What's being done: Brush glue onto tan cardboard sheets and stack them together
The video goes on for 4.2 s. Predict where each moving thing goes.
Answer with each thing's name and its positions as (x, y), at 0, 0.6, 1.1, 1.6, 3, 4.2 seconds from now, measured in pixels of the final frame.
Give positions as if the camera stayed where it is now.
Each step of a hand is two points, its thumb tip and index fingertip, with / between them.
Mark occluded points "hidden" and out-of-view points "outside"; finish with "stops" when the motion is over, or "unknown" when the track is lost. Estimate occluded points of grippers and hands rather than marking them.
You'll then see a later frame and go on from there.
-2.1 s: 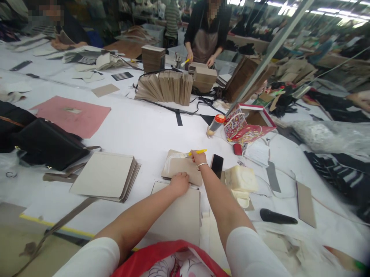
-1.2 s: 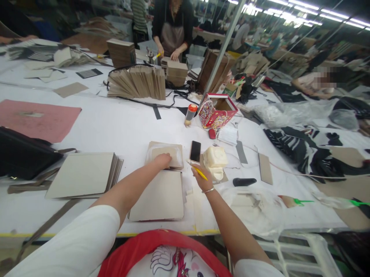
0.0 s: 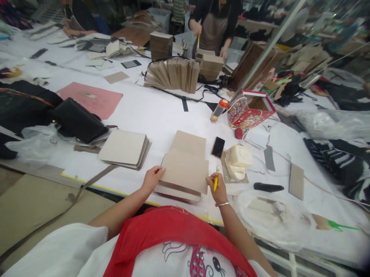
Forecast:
yellow glue brush: (216, 181) (206, 180) (204, 180) (204, 180) (194, 159) (214, 195)
tan cardboard sheet: (184, 171) (179, 173) (180, 174) (180, 174) (179, 177) (179, 177)
left hand: (164, 168)/(165, 171) (161, 173)/(158, 178) (162, 173)/(158, 179) (162, 173)/(158, 178) (175, 184)/(178, 177) (178, 186)/(180, 179)
right hand: (208, 178)/(212, 177) (200, 180)/(202, 178) (201, 180)/(202, 177) (200, 179)/(202, 177) (194, 154)/(189, 157) (212, 195)/(215, 192)

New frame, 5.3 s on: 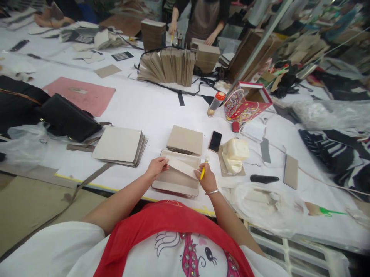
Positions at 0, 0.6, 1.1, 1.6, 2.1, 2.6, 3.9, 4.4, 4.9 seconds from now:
yellow glue brush: (203, 171) (199, 157) (197, 159) (185, 161) (194, 164) (195, 163) (228, 180) (224, 169) (168, 167)
pale grey rounded panel: (118, 144) (118, 144) (118, 144) (118, 144) (118, 144) (118, 144) (135, 152) (178, 172) (178, 172)
thin pale strip: (181, 166) (179, 157) (179, 157) (179, 156) (177, 156) (179, 157) (179, 157) hidden hidden
left hand: (170, 159)/(169, 162) (165, 154)/(162, 158) (165, 154)/(162, 158) (176, 166)/(178, 156) (167, 162)/(168, 157) (167, 160)/(168, 162) (145, 164)/(150, 160) (187, 200)/(191, 190) (183, 195)/(187, 183)
right hand: (196, 171)/(199, 167) (194, 158)/(197, 154) (194, 158)/(196, 154) (185, 164)/(183, 160) (194, 166)/(191, 162) (194, 166)/(191, 163) (223, 176)/(227, 170) (227, 166)/(220, 165) (164, 168)/(164, 169)

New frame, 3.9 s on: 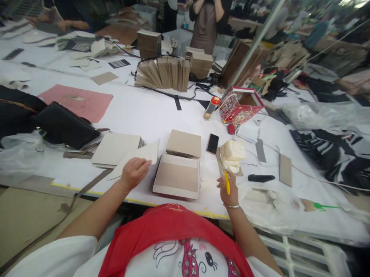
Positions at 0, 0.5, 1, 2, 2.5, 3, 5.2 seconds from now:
yellow glue brush: (227, 181) (223, 171) (169, 171) (205, 205) (201, 138) (184, 126) (212, 182)
tan cardboard sheet: (184, 143) (184, 143) (184, 143) (184, 143) (184, 143) (184, 143) (181, 175)
pale grey rounded panel: (136, 158) (178, 175) (178, 175) (178, 175) (178, 175) (178, 175) hidden
left hand: (147, 169)/(152, 165) (188, 203)/(192, 193) (185, 199)/(188, 186) (184, 198)/(188, 186) (192, 158)/(191, 151) (190, 151)/(187, 152) (162, 171)/(160, 175)
right hand: (223, 178)/(226, 171) (226, 168)/(219, 167) (165, 172)/(165, 173) (200, 200)/(197, 195) (197, 137)/(196, 140) (182, 123)/(182, 125) (206, 180)/(207, 178)

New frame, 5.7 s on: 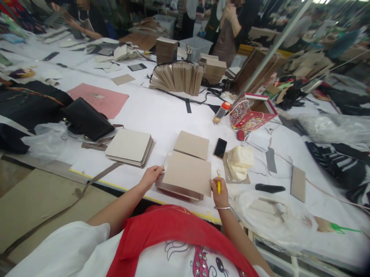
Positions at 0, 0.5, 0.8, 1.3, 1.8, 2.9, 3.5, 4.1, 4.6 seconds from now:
yellow glue brush: (219, 184) (206, 182) (205, 180) (203, 181) (203, 179) (204, 180) (203, 180) (202, 181) (229, 174)
left hand: (163, 166)/(163, 172) (164, 167)/(161, 171) (164, 167)/(162, 170) (165, 167)/(162, 170) (165, 167)/(162, 170) (165, 168)/(162, 170) (166, 166)/(164, 170) (167, 166)/(163, 169) (180, 173)/(182, 169)
right hand: (211, 181)/(213, 181) (202, 179)/(202, 179) (201, 179)/(202, 178) (202, 181)/(201, 178) (202, 181)/(201, 177) (202, 179)/(202, 178) (203, 182)/(202, 178) (202, 182)/(202, 177) (223, 170)/(226, 168)

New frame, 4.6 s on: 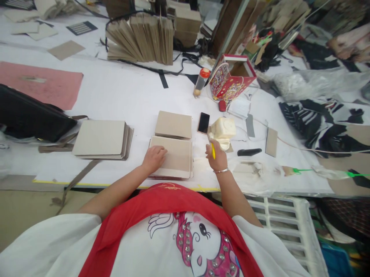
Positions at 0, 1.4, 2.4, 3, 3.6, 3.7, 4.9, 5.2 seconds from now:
yellow glue brush: (213, 148) (215, 148) (221, 163) (194, 146) (189, 143) (189, 143) (199, 156) (203, 157)
pale grey rounded panel: (99, 138) (99, 138) (99, 138) (99, 138) (99, 138) (99, 138) (98, 141) (107, 142)
thin pale strip: hidden hidden (205, 170) (170, 145) stops
left hand: (165, 157)/(166, 152) (177, 167)/(179, 159) (200, 176)/(199, 163) (157, 145)/(154, 149) (155, 142)/(153, 147) (155, 142)/(153, 147) (110, 160)/(113, 156) (123, 151)/(126, 148)
right hand: (207, 145)/(209, 143) (209, 147)/(208, 146) (209, 165)/(213, 158) (188, 145)/(191, 142) (185, 143)/(187, 140) (185, 142)/(187, 139) (195, 155)/(197, 151) (197, 154)/(198, 150)

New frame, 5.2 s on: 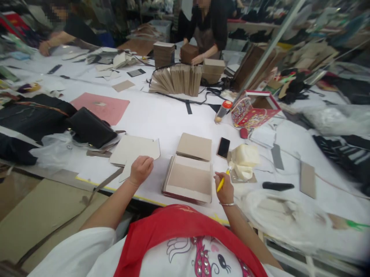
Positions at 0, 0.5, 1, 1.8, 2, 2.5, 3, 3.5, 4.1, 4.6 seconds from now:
yellow glue brush: (223, 182) (263, 188) (262, 177) (278, 191) (262, 179) (189, 141) (207, 132) (221, 154) (228, 162) (222, 173)
tan cardboard sheet: (194, 146) (194, 146) (194, 146) (194, 146) (194, 146) (194, 146) (194, 146) (194, 146) (196, 132) (189, 155)
pale grey rounded panel: (139, 154) (189, 179) stops
left hand: (151, 163)/(153, 161) (202, 206)/(204, 199) (193, 200)/(200, 190) (194, 204)/(200, 190) (196, 196)/(199, 182) (199, 158)/(196, 155) (198, 154)/(195, 154) (196, 152)/(197, 150) (193, 141)/(193, 137) (188, 165)/(185, 159)
right hand: (216, 178)/(218, 174) (264, 184)/(258, 180) (257, 177)/(254, 176) (265, 183)/(264, 186) (259, 172)/(254, 174) (185, 139)/(185, 142) (203, 131)/(201, 134) (216, 152)/(215, 156) (225, 158)/(223, 157) (214, 170)/(218, 169)

